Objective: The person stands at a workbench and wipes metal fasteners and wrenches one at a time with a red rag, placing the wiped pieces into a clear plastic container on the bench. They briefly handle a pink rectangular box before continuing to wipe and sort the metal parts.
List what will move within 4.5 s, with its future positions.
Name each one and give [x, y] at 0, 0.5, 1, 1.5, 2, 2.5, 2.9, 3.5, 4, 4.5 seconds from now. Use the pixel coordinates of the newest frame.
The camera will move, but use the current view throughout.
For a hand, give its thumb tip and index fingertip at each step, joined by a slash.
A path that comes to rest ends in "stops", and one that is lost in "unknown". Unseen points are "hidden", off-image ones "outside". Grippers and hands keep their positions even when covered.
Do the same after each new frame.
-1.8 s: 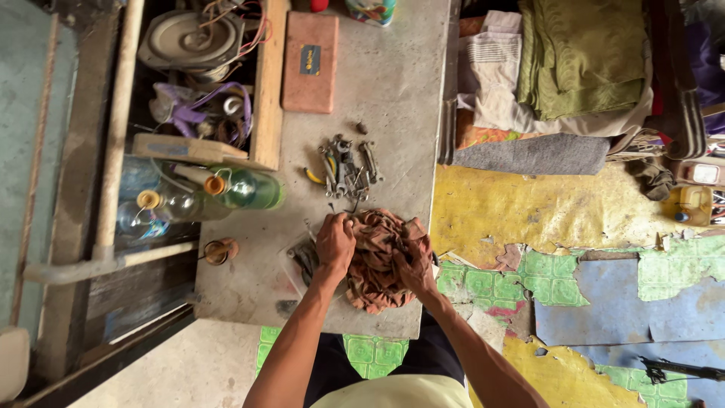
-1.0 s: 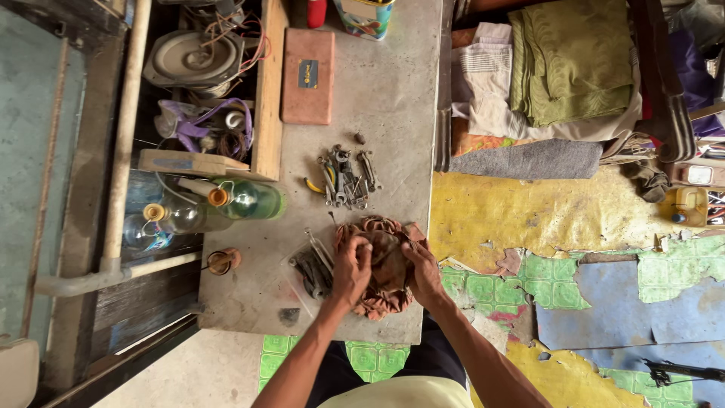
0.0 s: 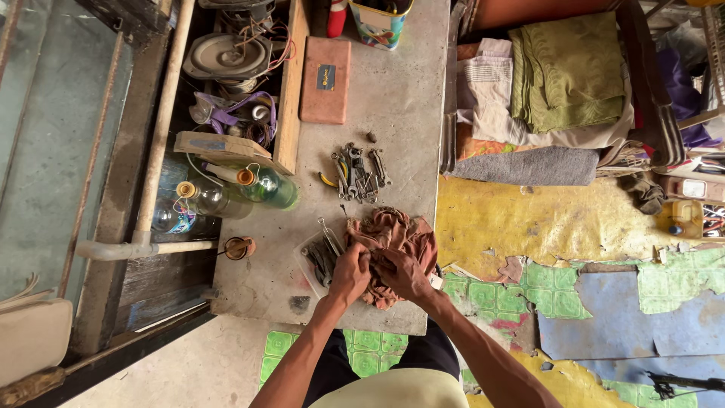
small metal fastener: [369, 257] [368, 262] [366, 267] [326, 272] hidden hidden hidden hidden hidden hidden
dark open-end wrench: hidden hidden hidden hidden hidden hidden [340, 181] [363, 210] [384, 235] [381, 242]
left hand: [367, 255]/[366, 255] [363, 245]/[364, 245] [368, 274]/[370, 269] [333, 270]/[327, 270] [344, 247]/[334, 244] [352, 193]/[339, 188] [353, 187]/[346, 192] [382, 265]/[380, 262] [372, 270]/[370, 267] [373, 262]/[376, 264]
right hand: [376, 266]/[377, 258] [383, 258]/[385, 253] [371, 270]/[369, 254] [391, 251]/[399, 235] [405, 255]/[412, 233] [404, 257]/[409, 234] [401, 258]/[405, 234] [392, 234]/[395, 223] [379, 254]/[376, 248] [386, 244]/[376, 243]

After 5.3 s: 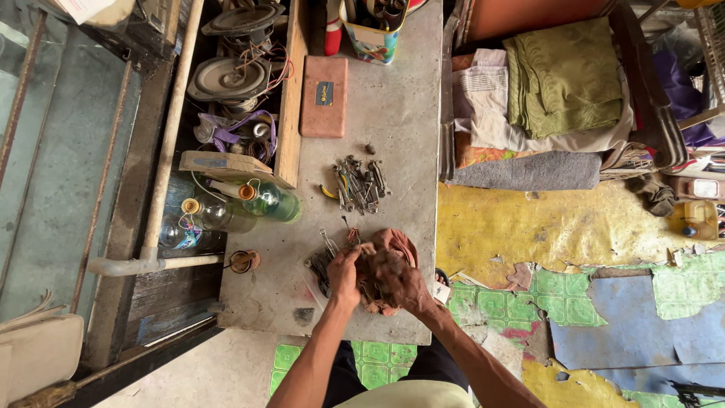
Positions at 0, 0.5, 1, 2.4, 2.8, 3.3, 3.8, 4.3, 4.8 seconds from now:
left hand: [357, 246]/[361, 248] [379, 273]/[372, 277] [354, 250]/[355, 255] [341, 226]/[333, 223] [359, 209]/[341, 216] [351, 217]/[349, 223] [384, 285]/[376, 289] [373, 268]/[374, 271] [373, 265]/[372, 266]
right hand: [388, 267]/[385, 254] [391, 250]/[391, 239] [371, 276]/[374, 265] [397, 270]/[401, 255] [396, 272]/[400, 257] [395, 265]/[396, 259] [385, 245]/[385, 236] [404, 249]/[388, 246] [390, 251]/[386, 247]

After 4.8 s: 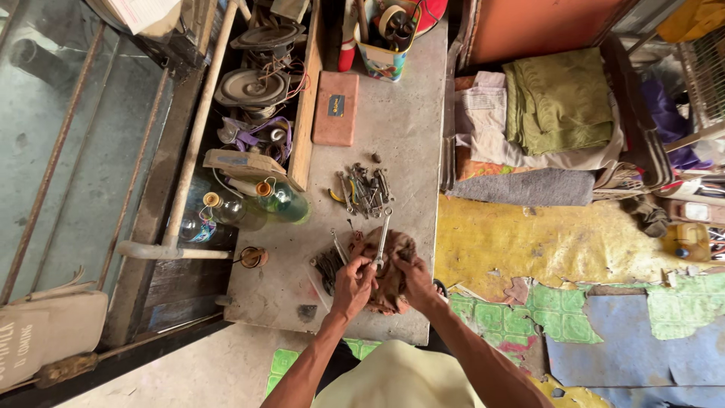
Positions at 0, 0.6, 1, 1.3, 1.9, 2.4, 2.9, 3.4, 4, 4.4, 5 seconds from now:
long silver combination wrench: [383, 239] [382, 242] [393, 261] [384, 251] [351, 267] [328, 279] hidden hidden [329, 278] stops
small silver wrench: hidden hidden hidden hidden hidden hidden hidden [349, 203] [366, 228] [380, 247] [369, 241]
left hand: [375, 265]/[374, 268] [371, 269]/[368, 270] [383, 281]/[383, 286] [373, 269]/[376, 274] [364, 262]/[369, 262] [327, 259]/[327, 267] [344, 228]/[334, 231] [356, 204]/[350, 210] [392, 282]/[392, 279] [381, 270]/[385, 278] [376, 252]/[381, 255]
right hand: [392, 253]/[387, 250] [384, 252]/[381, 239] [397, 233]/[391, 238] [389, 249]/[384, 241] [372, 284]/[371, 284] [394, 273]/[406, 279] [412, 261]/[415, 266] [425, 279]/[418, 271] [394, 245]/[390, 249] [385, 255]/[381, 256] [384, 267]/[387, 264]

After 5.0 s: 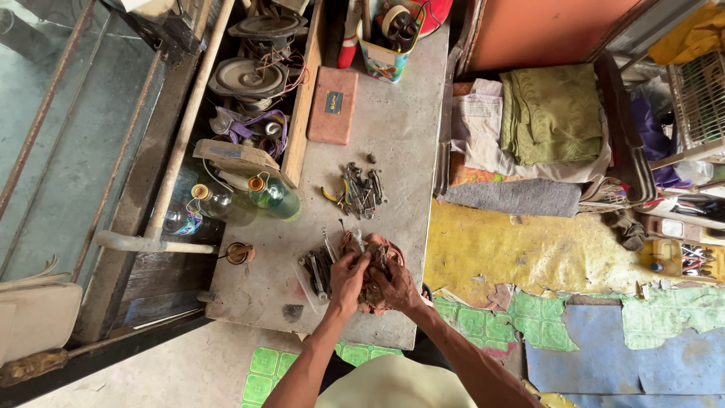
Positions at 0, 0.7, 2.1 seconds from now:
small silver wrench: [360, 243] hidden [313, 269]
left hand: [367, 254]/[371, 257] [370, 260]/[373, 257] [318, 267]/[314, 276]
right hand: [374, 270]/[377, 266] [373, 249]/[376, 249] [387, 270]/[393, 264]

